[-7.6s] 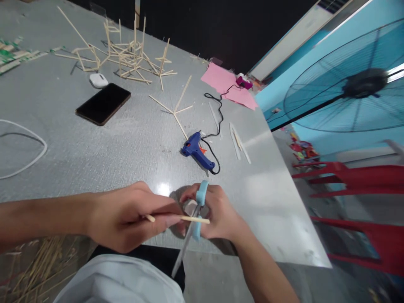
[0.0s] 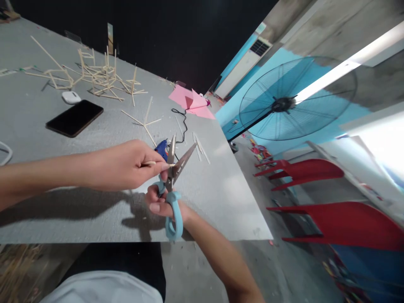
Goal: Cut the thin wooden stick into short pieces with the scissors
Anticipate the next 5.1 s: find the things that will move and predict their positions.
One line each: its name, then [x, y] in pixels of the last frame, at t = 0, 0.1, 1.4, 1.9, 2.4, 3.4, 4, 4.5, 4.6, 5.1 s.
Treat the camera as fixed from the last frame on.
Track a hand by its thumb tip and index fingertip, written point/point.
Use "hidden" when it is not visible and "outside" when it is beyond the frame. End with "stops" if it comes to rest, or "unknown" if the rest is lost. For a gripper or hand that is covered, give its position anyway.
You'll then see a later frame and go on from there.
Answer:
scissors with light blue handles: [170, 185] [170, 186] [166, 191] [173, 183] [179, 176] [136, 161] [137, 162] [133, 161] [132, 159] [133, 168]
thin wooden stick: [160, 164] [160, 164] [170, 186] [169, 186] [177, 167] [130, 145] [134, 143] [128, 141] [127, 139] [134, 164]
left hand: [167, 171]/[157, 188] [168, 170]/[158, 189] [151, 188]/[155, 192] [150, 185]/[160, 191] unknown
right hand: [147, 211]/[157, 202] [149, 214]/[158, 204] [144, 199]/[154, 196] unknown

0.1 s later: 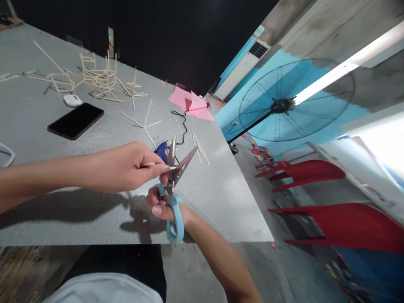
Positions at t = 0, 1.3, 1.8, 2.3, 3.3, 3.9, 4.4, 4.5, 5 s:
scissors with light blue handles: [170, 188] [166, 192] [173, 185] [179, 178] [136, 163] [137, 163] [134, 163] [132, 161] [134, 170]
thin wooden stick: [160, 166] [170, 188] [169, 187] [177, 168] [131, 147] [134, 144] [129, 143] [127, 141] [135, 166]
left hand: [168, 172]/[158, 190] [152, 189]/[155, 193] [151, 186]/[161, 193] unknown
right hand: [150, 215]/[158, 205] [145, 200]/[155, 198] unknown

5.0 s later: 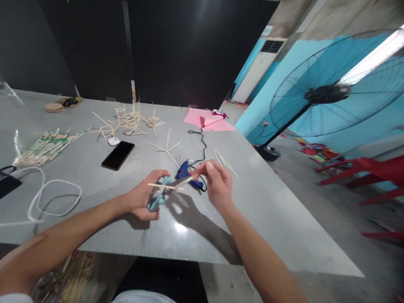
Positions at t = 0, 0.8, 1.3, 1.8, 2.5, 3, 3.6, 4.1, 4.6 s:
scissors with light blue handles: [165, 190] [180, 217] [179, 224] [181, 238] [186, 240] [186, 237] [181, 213] [159, 184] [157, 185]
thin wooden stick: [165, 187] [188, 202] [195, 212] [192, 221] [198, 229] [198, 228] [187, 200] [152, 184] [145, 172]
left hand: [156, 213]/[172, 177] [154, 245]/[180, 223] [157, 245]/[180, 234] [155, 247]/[160, 236] [156, 251]/[167, 241] [156, 248]/[179, 236] [167, 241]/[185, 211] [173, 218]/[158, 178] [175, 213]/[165, 180]
right hand: [207, 164]/[197, 172] [180, 192]/[180, 205] [187, 199]/[184, 213] [184, 216]/[182, 227] [186, 222]/[188, 231] [187, 220]/[192, 230] [187, 178]/[174, 187] [154, 206]/[154, 187] [162, 201]/[154, 191]

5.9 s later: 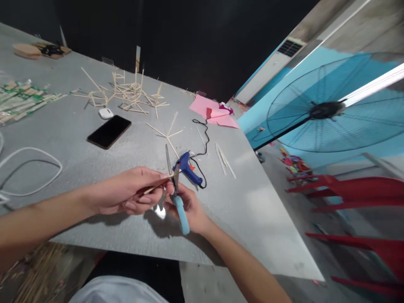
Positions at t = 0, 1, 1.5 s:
left hand: [172, 175]/[167, 195] [180, 188]/[169, 203] [174, 191]/[165, 206]
right hand: [163, 207]/[169, 200] [161, 213]/[168, 204] [159, 214]/[169, 204]

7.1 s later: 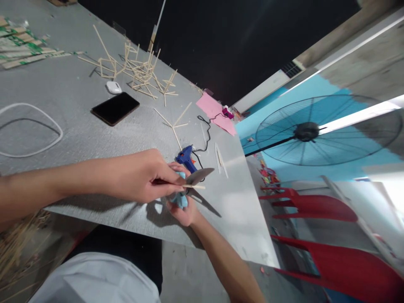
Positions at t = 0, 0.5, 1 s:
left hand: [179, 190]/[160, 201] [180, 189]/[167, 203] [179, 192]/[170, 207]

